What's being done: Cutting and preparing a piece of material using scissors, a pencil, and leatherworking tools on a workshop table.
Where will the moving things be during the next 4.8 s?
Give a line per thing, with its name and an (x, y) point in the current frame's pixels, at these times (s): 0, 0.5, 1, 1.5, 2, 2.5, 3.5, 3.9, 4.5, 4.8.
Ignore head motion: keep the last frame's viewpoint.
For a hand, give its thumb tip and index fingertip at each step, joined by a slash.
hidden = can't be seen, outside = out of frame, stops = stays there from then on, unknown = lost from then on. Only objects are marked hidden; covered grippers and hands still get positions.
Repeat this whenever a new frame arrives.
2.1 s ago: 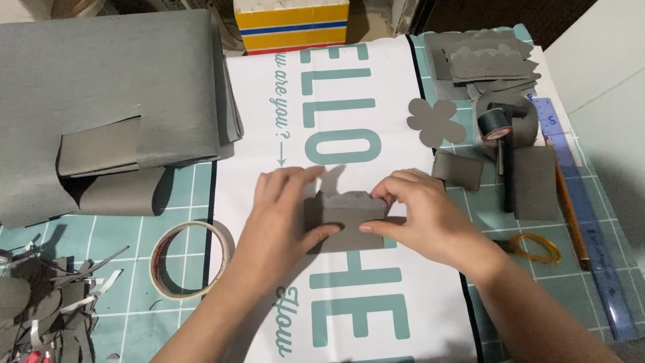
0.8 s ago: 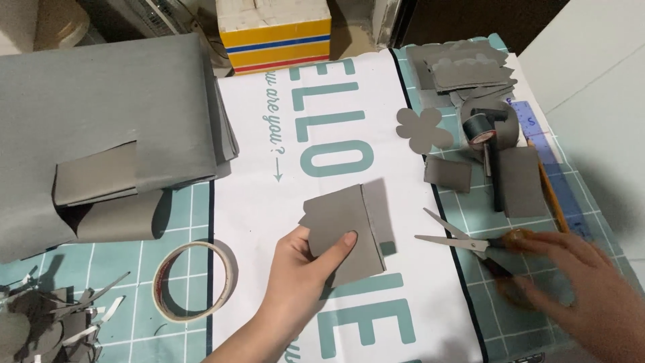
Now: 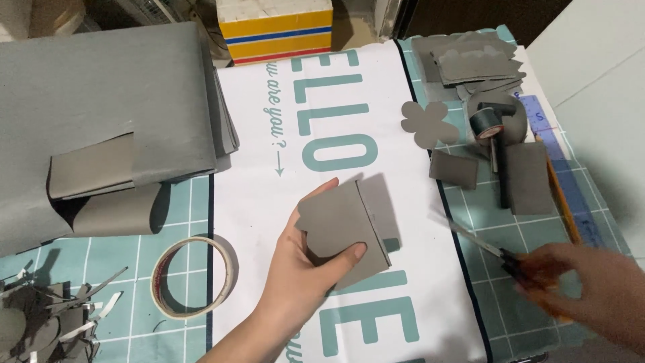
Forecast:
grey card holder with cat-ear edge: (343, 234) (341, 234) (346, 234) (321, 214) (324, 218) (323, 218) (324, 219) (320, 224) (328, 241) (327, 240)
orange-handled scissors: (506, 260) (427, 289) (434, 220) (401, 298) (391, 288) (390, 288) (392, 291) (388, 293) (384, 293) (382, 294)
left hand: (361, 248)/(335, 184) (361, 248)/(343, 210) (380, 263)/(375, 265) (360, 242)/(346, 256) (365, 250)/(354, 254) (362, 249)/(351, 255) (360, 245)/(351, 243) (326, 218)/(328, 217) (346, 234)/(340, 235) (344, 233)/(341, 231)
right hand: (515, 286)/(526, 268) (436, 288)/(420, 287) (388, 276)/(411, 264) (405, 323)/(417, 324) (395, 342)/(408, 328) (397, 338)/(409, 333) (390, 342)/(406, 335) (389, 344)/(399, 328) (379, 326)/(387, 312) (383, 319)/(387, 309)

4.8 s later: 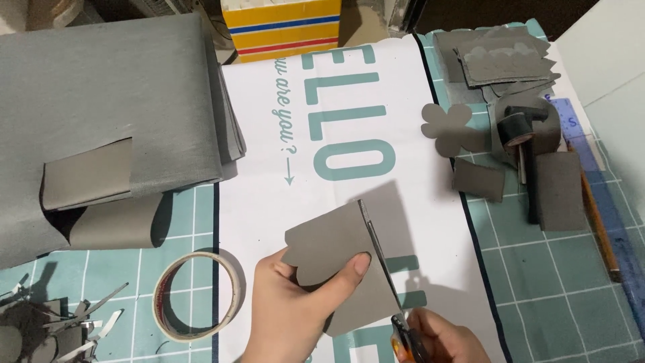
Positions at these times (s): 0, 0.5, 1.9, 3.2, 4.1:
grey card holder with cat-ear edge: (341, 265) (342, 267) (353, 272) (381, 293) (391, 237)
orange-handled scissors: (398, 318) (399, 320) (406, 315) (546, 308) (546, 308)
narrow grey offcut strip: hidden hidden (379, 239) (366, 246) (366, 246)
left hand: (361, 260)/(356, 254) (364, 262)/(357, 260) (372, 267)/(365, 270) (373, 293)/(384, 285) (354, 250)/(347, 258)
right hand: (396, 340)/(400, 327) (389, 351)/(398, 329) (387, 339)/(388, 323) (427, 280)/(431, 282) (447, 233)/(443, 247)

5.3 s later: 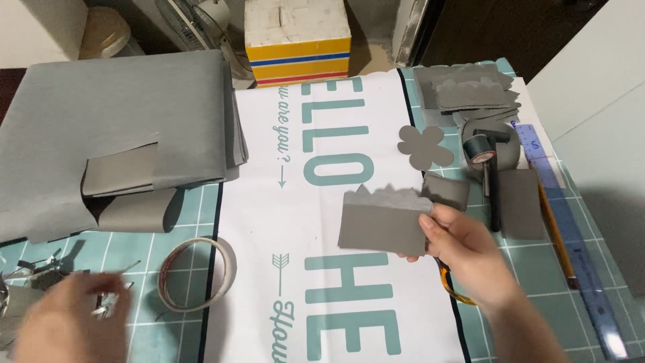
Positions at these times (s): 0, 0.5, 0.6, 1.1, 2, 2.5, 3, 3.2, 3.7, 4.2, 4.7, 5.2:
grey card holder with cat-ear edge: (384, 222) (387, 286) (388, 263) (365, 249) (320, 254) (349, 263) (359, 290) (358, 280) (359, 279) (360, 286) stops
orange-handled scissors: (448, 262) (448, 262) (448, 262) (448, 262) (437, 245) (454, 237) (413, 220) (411, 218) (421, 267) (414, 310) (414, 306) (412, 305)
left hand: (132, 284)/(122, 280) (377, 299)/(377, 229) (388, 267)/(393, 236) (367, 235)/(372, 226) (322, 249)/(319, 235) (356, 227)/(325, 252) (376, 248)/(360, 263) (368, 238)/(354, 261) (372, 240)/(365, 264) (377, 247)/(369, 269) (373, 245)/(367, 264) (373, 244)/(364, 267)
right hand: (424, 219)/(402, 229) (393, 246)/(391, 237) (407, 241)/(406, 233) (422, 244)/(415, 249) (466, 295)/(483, 274) (464, 275)/(474, 266) (393, 278)/(408, 273) (390, 273)/(405, 271) (427, 318)/(425, 307) outside/(437, 354) stops

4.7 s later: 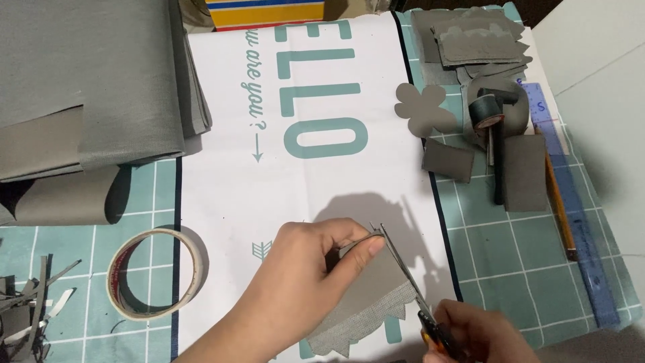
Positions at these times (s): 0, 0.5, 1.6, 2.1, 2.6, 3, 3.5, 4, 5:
grey card holder with cat-ear edge: (363, 296) (362, 297) (363, 296) (364, 297) (382, 298) (430, 270) (442, 269) (426, 266) (380, 296)
orange-handled scissors: (423, 308) (423, 309) (424, 310) (423, 311) (491, 255) (545, 241) (558, 234) (538, 211) (447, 248)
thin grey offcut sliver: hidden hidden hidden hidden (403, 249) (377, 238) (372, 231) hidden hidden
left hand: (378, 244)/(371, 266) (379, 243)/(367, 272) (378, 242)/(366, 270) (380, 244)/(367, 272) (394, 264)/(398, 265) (362, 221)/(352, 227) (334, 242)/(348, 236) (27, 290)/(16, 302) (391, 307)/(386, 218)
right hand: (416, 357)/(441, 342) (419, 354)/(440, 341) (417, 350)/(450, 349) (417, 356)/(445, 352) (437, 307)/(435, 270) (470, 271)/(485, 259) (482, 262)/(492, 266) (470, 255)/(492, 278) (408, 298)/(423, 271)

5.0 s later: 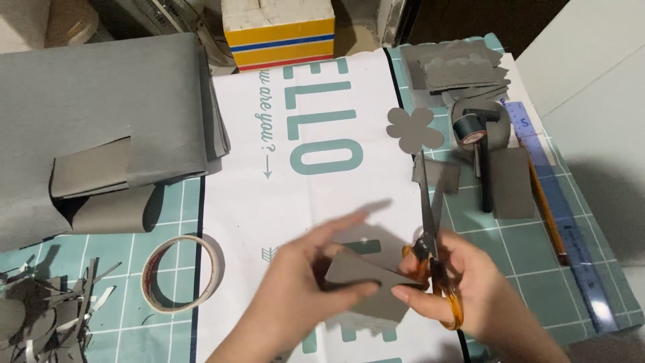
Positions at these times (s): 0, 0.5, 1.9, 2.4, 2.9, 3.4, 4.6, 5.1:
grey card holder with cat-ear edge: (369, 287) (361, 286) (322, 233) (324, 238) (316, 245) (309, 246) (312, 243) (314, 244)
orange-handled scissors: (430, 247) (433, 240) (407, 268) (391, 283) (384, 283) (380, 286) (379, 279) (380, 280)
left hand: (373, 291)/(369, 217) (365, 274)/(366, 226) (361, 226)/(356, 221) (362, 235)/(350, 222) (365, 237)/(360, 248) (363, 240)/(350, 231) stops
right hand: (398, 293)/(410, 269) (393, 292)/(408, 274) (396, 286)/(406, 303) (387, 279)/(370, 324) (385, 284)/(373, 321) (370, 309)/(370, 321) (370, 327)/(381, 329) (370, 324)/(380, 326)

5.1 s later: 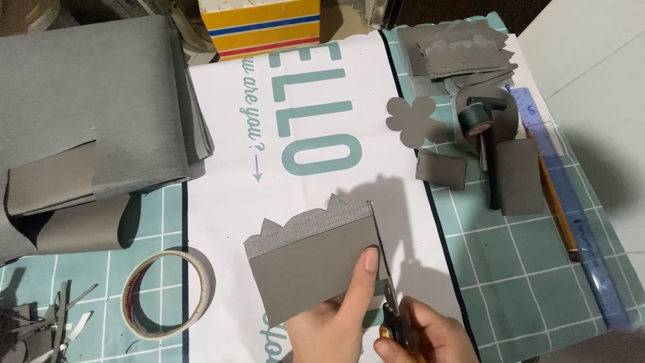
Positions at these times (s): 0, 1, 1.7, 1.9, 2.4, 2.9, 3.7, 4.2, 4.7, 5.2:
grey card holder with cat-ear edge: (313, 260) (318, 255) (318, 253) (307, 255) (342, 269) (490, 229) (355, 292) stops
orange-handled scissors: (390, 300) (393, 294) (447, 258) (473, 232) (477, 262) (481, 279) stops
left hand: (369, 256)/(350, 244) (377, 258)/(356, 240) (370, 254)/(366, 244) (355, 250)/(357, 243) (369, 311)/(368, 311) (362, 190)/(336, 138) outside/(73, 334) outside/(433, 258) outside/(466, 286) (441, 362)/(496, 344)
right hand: (375, 338)/(386, 339) (381, 334)/(381, 323) (422, 285)/(433, 289) (476, 270)/(495, 240) (464, 278)/(475, 242) (513, 249)/(521, 260) (397, 327)/(397, 221) (511, 229)/(437, 167) (494, 321)/(413, 256) outside

